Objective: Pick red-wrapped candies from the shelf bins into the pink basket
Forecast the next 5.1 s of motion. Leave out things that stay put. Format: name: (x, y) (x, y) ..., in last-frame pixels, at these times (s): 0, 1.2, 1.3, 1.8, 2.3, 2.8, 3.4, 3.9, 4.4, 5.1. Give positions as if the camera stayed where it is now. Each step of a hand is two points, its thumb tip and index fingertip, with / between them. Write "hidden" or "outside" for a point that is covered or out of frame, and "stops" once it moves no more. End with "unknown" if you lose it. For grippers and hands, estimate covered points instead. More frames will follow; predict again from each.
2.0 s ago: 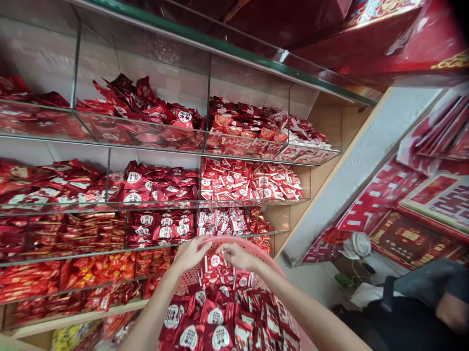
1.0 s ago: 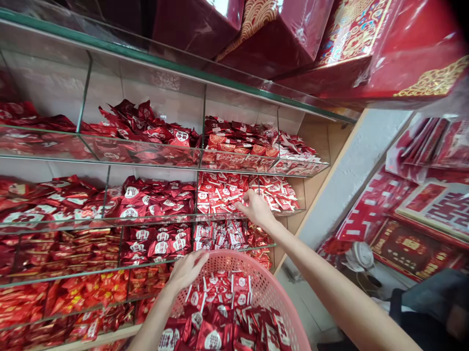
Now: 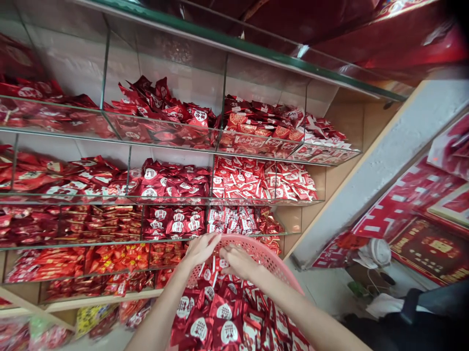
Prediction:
pink plastic basket: (236, 300) (241, 296) (240, 295) (239, 299) (239, 300) (241, 302) (240, 294) (239, 285) (241, 278) (242, 278)
red and white candy packet: hidden (246, 191) (252, 189) (256, 230) (246, 256) (229, 261) (221, 252) hidden hidden hidden
red and white candy packet: hidden hidden hidden hidden hidden hidden hidden hidden (256, 186) (270, 179)
right hand: (224, 271)/(223, 259) (250, 189)/(251, 193) (255, 186)/(255, 191) (270, 221)/(268, 225) (260, 256)/(258, 257) (235, 252)/(237, 254) (222, 254)/(219, 249) (227, 245)/(226, 244) (256, 187)/(257, 192) (267, 178)/(265, 182)

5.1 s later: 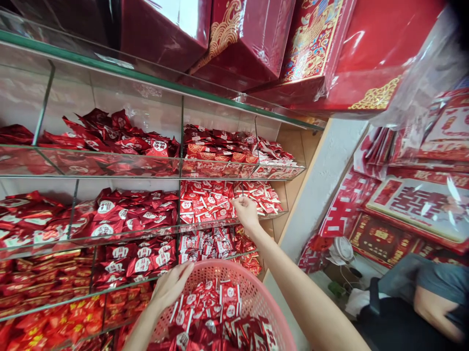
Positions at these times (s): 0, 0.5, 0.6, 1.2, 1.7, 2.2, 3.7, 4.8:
pink plastic basket: (220, 317) (217, 339) (217, 340) (217, 343) (219, 347) (218, 329) (220, 324) outside
red and white candy packet: (237, 201) (241, 265) (235, 281) (223, 285) (206, 299) hidden hidden hidden
red and white candy packet: hidden hidden hidden hidden hidden hidden (227, 216) (221, 298)
right hand: (234, 201)/(233, 204) (250, 255)/(252, 259) (243, 269)/(247, 274) (228, 279)/(234, 282) (215, 304)/(206, 311) (215, 251)/(212, 256) (237, 212)/(240, 215) (230, 287)/(233, 293)

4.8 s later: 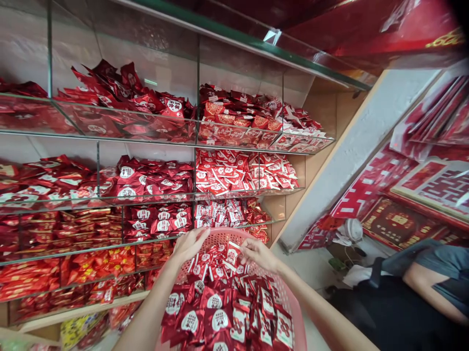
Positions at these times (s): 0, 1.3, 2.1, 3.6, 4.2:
pink plastic basket: (229, 295) (229, 260) (224, 259) (230, 286) (230, 292)
red and white candy packet: hidden (284, 166) (290, 171) (260, 236) (259, 244)
right hand: (242, 248)/(244, 253) (288, 154)/(290, 149) (292, 163)/(291, 160) (262, 244)/(262, 230) (257, 252)/(259, 245)

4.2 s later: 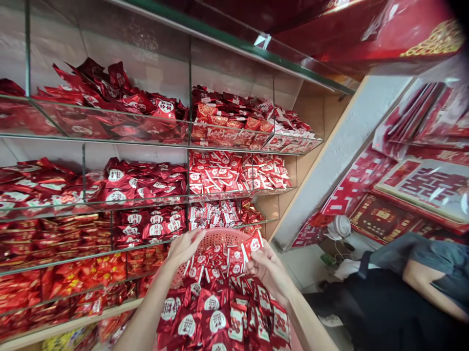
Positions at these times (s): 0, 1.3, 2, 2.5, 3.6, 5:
pink plastic basket: (226, 295) (226, 300) (223, 289) (224, 281) (227, 301) (226, 308)
red and white candy packet: (254, 245) (225, 266) hidden hidden hidden hidden
red and white candy packet: hidden hidden hidden (222, 176) (211, 257) (204, 260)
left hand: (203, 233)/(202, 230) (203, 234)/(202, 231) (202, 234)/(202, 231) (202, 233)/(201, 231) (201, 242)/(206, 236) (195, 249)/(196, 254)
right hand: (252, 253)/(254, 246) (222, 262)/(230, 264) (227, 253)/(229, 250) (219, 173)/(225, 181) (222, 258)/(224, 260) (211, 256)/(216, 259)

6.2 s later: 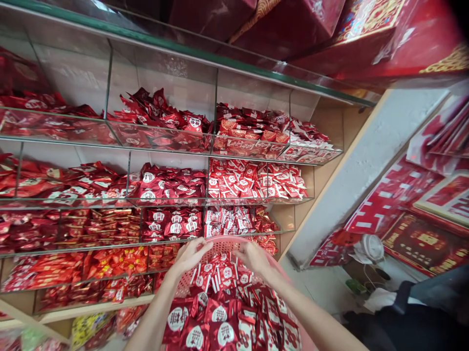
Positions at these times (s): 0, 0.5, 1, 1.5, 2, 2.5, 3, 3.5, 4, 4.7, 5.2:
pink plastic basket: (234, 302) (234, 296) (232, 301) (235, 305) (233, 306) (233, 301) (232, 300) (232, 294) (231, 293) (231, 297) (231, 298)
red and white candy packet: hidden (252, 182) (251, 183) (240, 250) (232, 251) (237, 265) hidden hidden hidden hidden hidden
red and white candy packet: hidden hidden hidden hidden hidden hidden hidden hidden (256, 183) (251, 184) (241, 251)
right hand: (234, 250)/(246, 257) (252, 179)/(254, 187) (248, 173)/(253, 181) (237, 243)/(240, 247) (231, 248)/(229, 251) (240, 275)/(240, 260) (242, 260)/(239, 264) (237, 259)/(233, 256) (251, 186)/(254, 183) (245, 183)/(250, 185) (244, 246)/(250, 251)

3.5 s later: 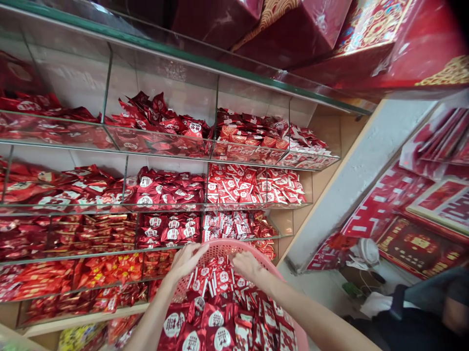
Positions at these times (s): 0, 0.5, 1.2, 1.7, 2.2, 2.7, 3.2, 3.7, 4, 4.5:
pink plastic basket: (231, 304) (230, 303) (230, 307) (231, 308) (231, 308) (231, 302) (230, 294) (231, 292) (231, 300) (232, 305)
red and white candy packet: hidden (255, 188) (251, 189) (240, 258) (238, 263) hidden hidden hidden hidden hidden
red and white candy packet: hidden hidden hidden hidden hidden hidden hidden (235, 189) (241, 188) (228, 250)
right hand: (236, 266)/(232, 263) (250, 191)/(253, 188) (244, 188)/(249, 190) (244, 253)/(249, 257) (238, 258)/(244, 264) (236, 254)/(240, 263) (248, 200)/(247, 196) (239, 198)/(233, 191) (239, 196)/(237, 187) (233, 259)/(230, 247)

